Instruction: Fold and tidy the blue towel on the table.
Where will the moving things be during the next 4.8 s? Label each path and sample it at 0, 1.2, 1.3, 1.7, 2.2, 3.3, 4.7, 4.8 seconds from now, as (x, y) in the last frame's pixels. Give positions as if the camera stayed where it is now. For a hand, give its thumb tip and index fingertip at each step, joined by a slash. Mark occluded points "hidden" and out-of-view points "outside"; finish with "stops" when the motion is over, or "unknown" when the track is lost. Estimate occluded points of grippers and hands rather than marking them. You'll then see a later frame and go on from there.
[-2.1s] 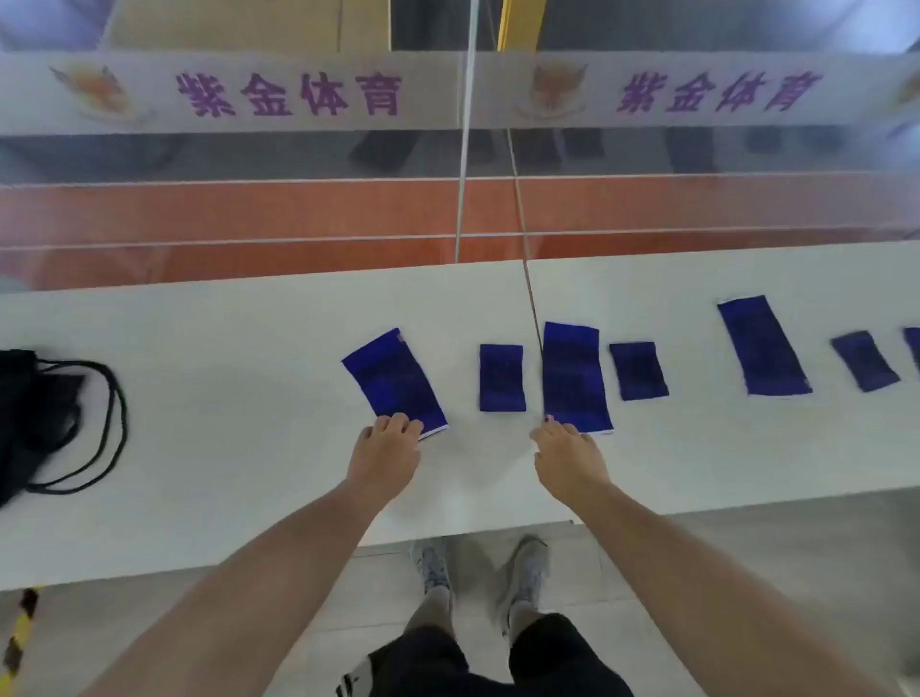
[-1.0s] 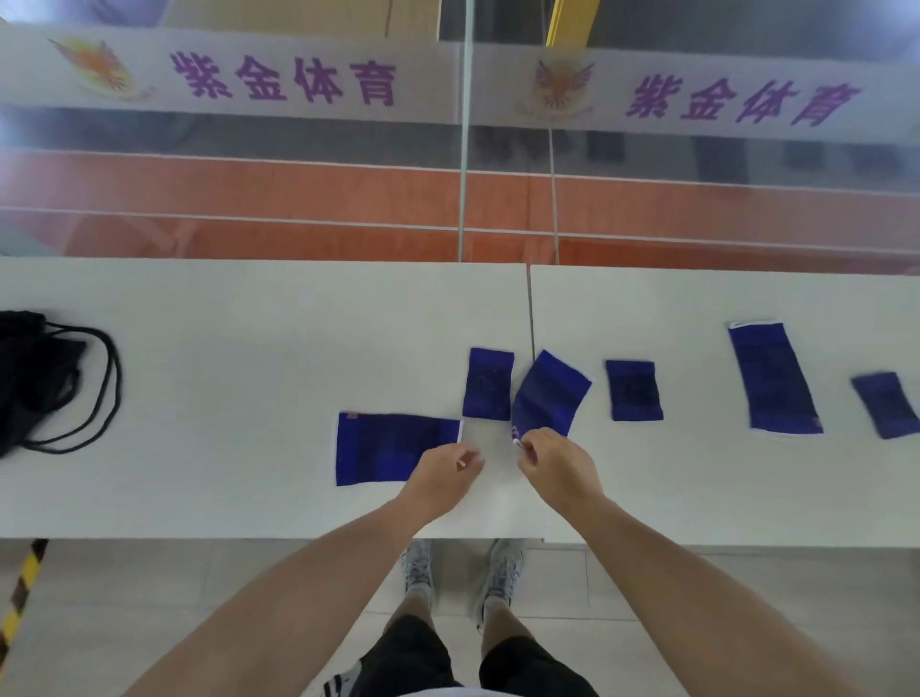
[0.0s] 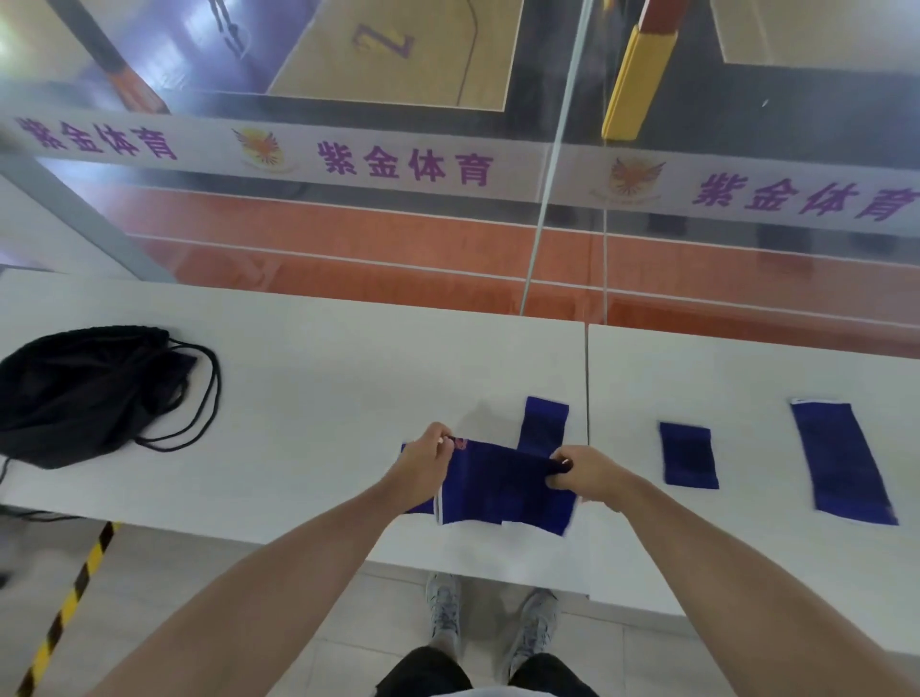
long blue cloth with white trim: (503, 486) (448, 487) (449, 492) (458, 479) (496, 446) (509, 415) stops
small blue cloth: (542, 427) (542, 427) (542, 427) (542, 427) (582, 452) (672, 498) outside outside
left hand: (444, 438)/(454, 448) (399, 492)/(389, 472) (399, 502)/(395, 489) (449, 511)/(430, 474) (491, 472)/(486, 427) (622, 467)/(645, 450) outside outside
right hand: (550, 482)/(550, 476) (486, 496)/(490, 471) (484, 500)/(490, 481) (524, 481)/(523, 455) (577, 503)/(574, 483) (686, 507)/(688, 515) outside outside

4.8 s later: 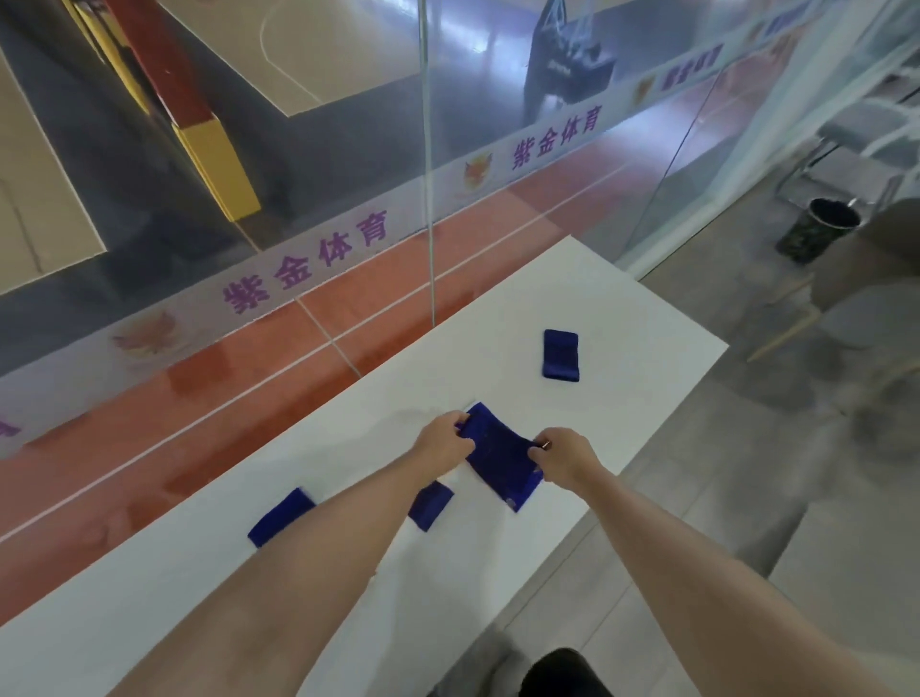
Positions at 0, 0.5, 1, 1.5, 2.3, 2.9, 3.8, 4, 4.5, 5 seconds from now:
small blue cloth: (500, 450) (568, 368) (563, 356) (558, 364) (473, 412) outside outside outside outside outside
left hand: (467, 446)/(476, 434) (550, 349)/(545, 346) (557, 328)/(557, 326) (549, 346)/(548, 332) (455, 417)/(439, 381) outside outside outside outside outside
right hand: (539, 453)/(535, 461) (594, 379)/(600, 388) (580, 374)/(587, 380) (565, 381)/(575, 382) (510, 410)/(517, 411) outside outside outside outside outside

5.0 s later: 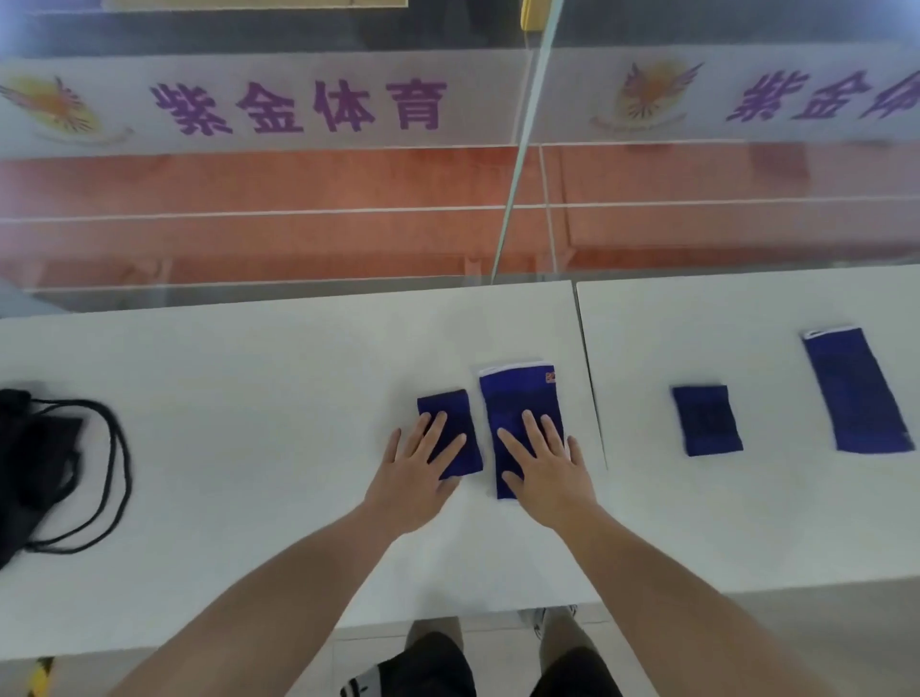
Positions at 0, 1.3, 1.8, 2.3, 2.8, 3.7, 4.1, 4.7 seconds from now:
small blue cloth: (706, 420) (708, 417) (789, 427) outside outside outside outside outside
left hand: (454, 476)/(456, 435) (723, 456)/(710, 433) (777, 451)/(772, 445) outside outside outside outside outside
right hand: (507, 469)/(507, 425) (823, 466)/(825, 477) (907, 475)/(909, 479) outside outside outside outside outside

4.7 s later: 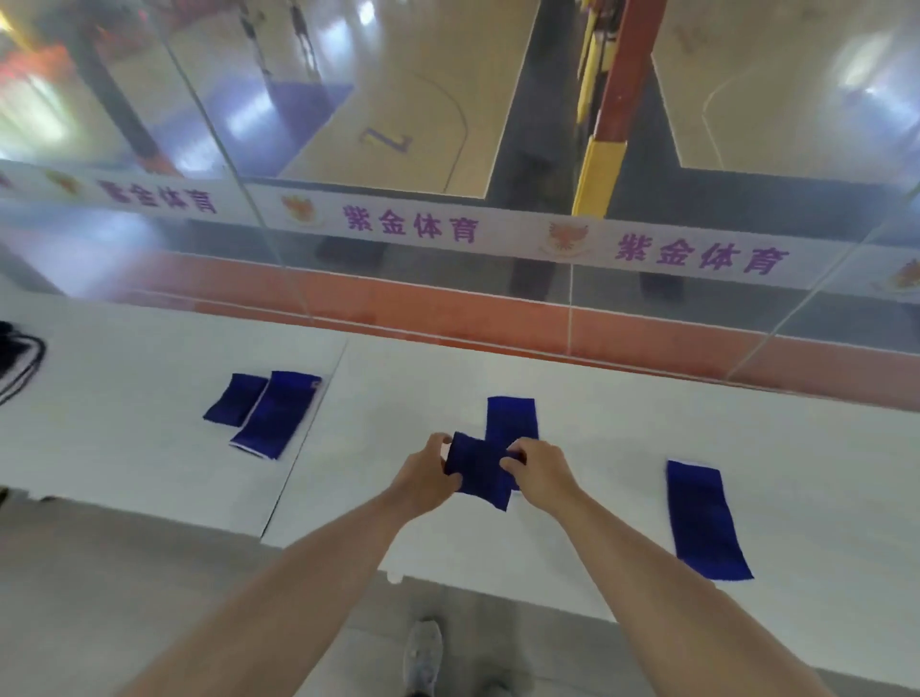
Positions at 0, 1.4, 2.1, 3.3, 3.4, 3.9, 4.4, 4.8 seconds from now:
small blue cloth: (480, 470) (93, 427) (199, 385) stops
left hand: (454, 477)/(454, 446) (52, 424)/(49, 436) (199, 369)/(216, 363) (231, 402)/(233, 407) (247, 415)/(248, 421) (395, 498)/(404, 502) (549, 480)/(561, 491) (617, 488)/(624, 492)
right hand: (506, 460)/(508, 464) (119, 425)/(124, 434) (198, 396)/(197, 401) (253, 417)/(253, 429) (278, 444)/(278, 456) (455, 582)/(449, 576) (617, 574)/(615, 581) (696, 559)/(690, 565)

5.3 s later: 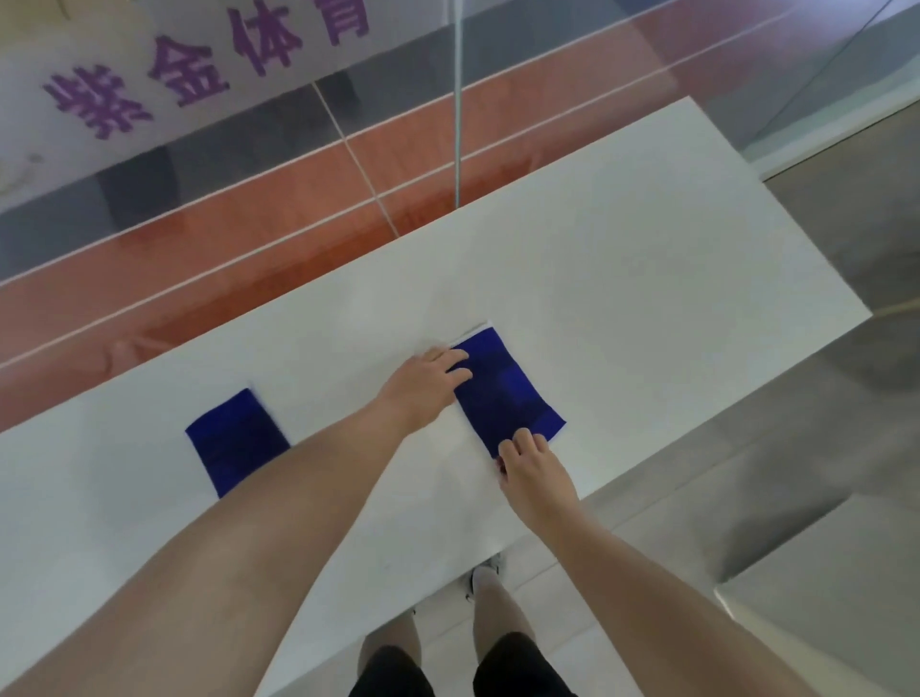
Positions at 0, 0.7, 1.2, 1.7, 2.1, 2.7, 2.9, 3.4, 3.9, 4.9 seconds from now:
long blue cloth with white trim: (503, 394) (383, 393) (214, 478) (248, 479) (258, 473) (205, 533) (155, 571) outside (20, 656) outside
left hand: (449, 391)/(461, 372) (312, 395)/(320, 386) (123, 431)/(115, 441) (220, 391)/(231, 407) (225, 404)/(225, 391) (125, 528)/(122, 514) (57, 611)/(51, 608) outside outside outside
right hand: (507, 478)/(513, 472) (445, 391)/(445, 394) (290, 446)/(306, 435) (302, 515)/(312, 520) (307, 504)/(329, 506) (267, 521)/(272, 520) (222, 530)/(225, 524) (48, 572)/(53, 583) (50, 675)/(48, 636) (50, 674)/(26, 645)

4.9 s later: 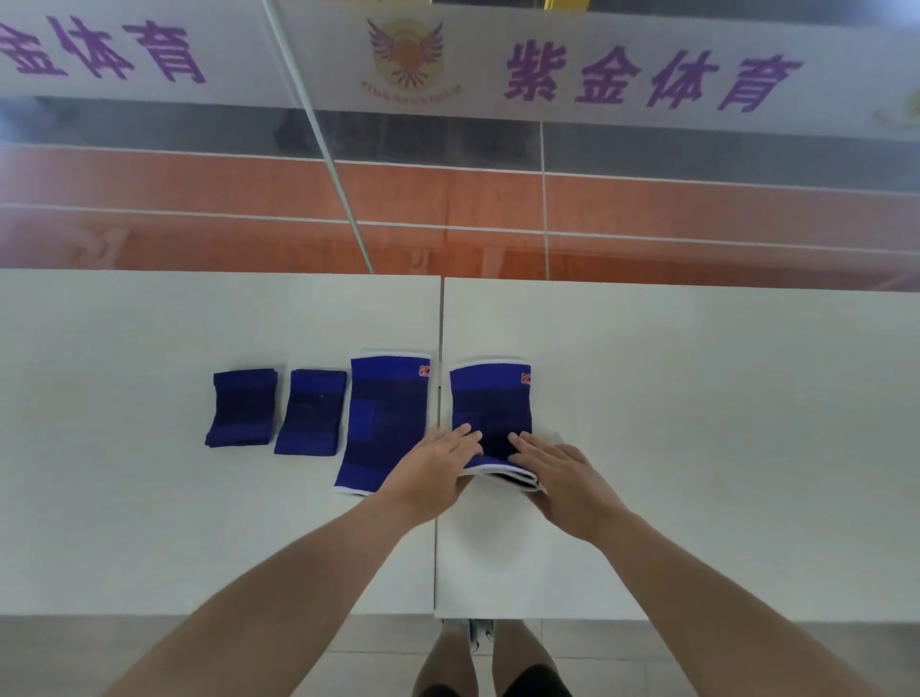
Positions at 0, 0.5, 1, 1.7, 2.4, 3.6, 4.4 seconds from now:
long blue cloth with white trim: (385, 423) (385, 423) (385, 423) (385, 423) (391, 417) (395, 405) (395, 402)
long blue cloth with white trim: (492, 420) (499, 397) stops
left hand: (474, 467)/(482, 438) (473, 378)/(464, 381) (484, 427)/(487, 389) (351, 488)/(376, 456) (353, 497)/(363, 471) (379, 425)/(392, 396) (374, 433)/(373, 420)
right hand: (526, 487)/(510, 453) (525, 393)/(530, 404) (523, 396)/(537, 397) (450, 449)/(445, 445) (412, 496)/(410, 489) (419, 402)/(433, 411) (423, 449)/(415, 417)

